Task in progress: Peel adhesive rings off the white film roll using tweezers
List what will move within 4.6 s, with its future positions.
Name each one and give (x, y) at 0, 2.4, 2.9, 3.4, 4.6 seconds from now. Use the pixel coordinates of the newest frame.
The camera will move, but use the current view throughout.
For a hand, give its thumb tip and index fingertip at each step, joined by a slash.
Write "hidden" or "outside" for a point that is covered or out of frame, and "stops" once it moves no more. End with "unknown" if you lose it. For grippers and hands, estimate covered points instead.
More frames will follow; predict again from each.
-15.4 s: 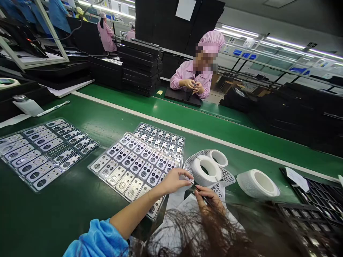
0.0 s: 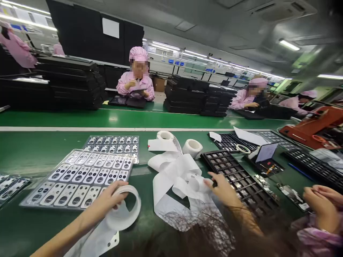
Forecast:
white ring-shaped roll core: (124, 207) hidden (151, 196) stops
long white film strip with adhesive rings: (182, 186) (184, 164) (183, 167) (192, 163) (199, 165)
black tweezers: (214, 183) (194, 169) (195, 174) (210, 170) (220, 166)
right hand: (206, 181)/(205, 175) (187, 164)/(190, 167) (187, 169)/(190, 171) (197, 164)/(200, 163) (212, 163)/(198, 153)

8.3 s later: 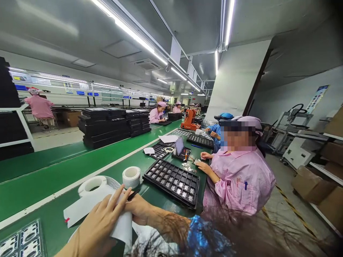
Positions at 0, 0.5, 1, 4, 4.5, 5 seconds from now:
long white film strip with adhesive rings: (121, 218) (111, 207) (109, 203) (99, 203) (72, 175) (104, 178)
black tweezers: hidden (132, 194) (128, 193) hidden (137, 170) (132, 177)

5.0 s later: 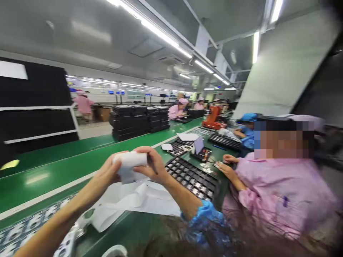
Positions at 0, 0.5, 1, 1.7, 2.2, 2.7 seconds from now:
long white film strip with adhesive rings: (130, 163) (133, 162) (127, 171) (127, 171) (128, 173) (118, 163)
black tweezers: (153, 166) (152, 163) (147, 172) (146, 168) (150, 172) (153, 169)
left hand: (125, 160)/(128, 152) (129, 166)/(132, 160) (129, 167)/(129, 163) (128, 169)/(124, 164) (130, 174)/(124, 156) (120, 162)/(112, 157)
right hand: (131, 174)/(139, 153) (133, 168)/(138, 150) (128, 178)/(135, 160) (131, 176)/(138, 158) (131, 176)/(133, 165) (138, 164)/(133, 169)

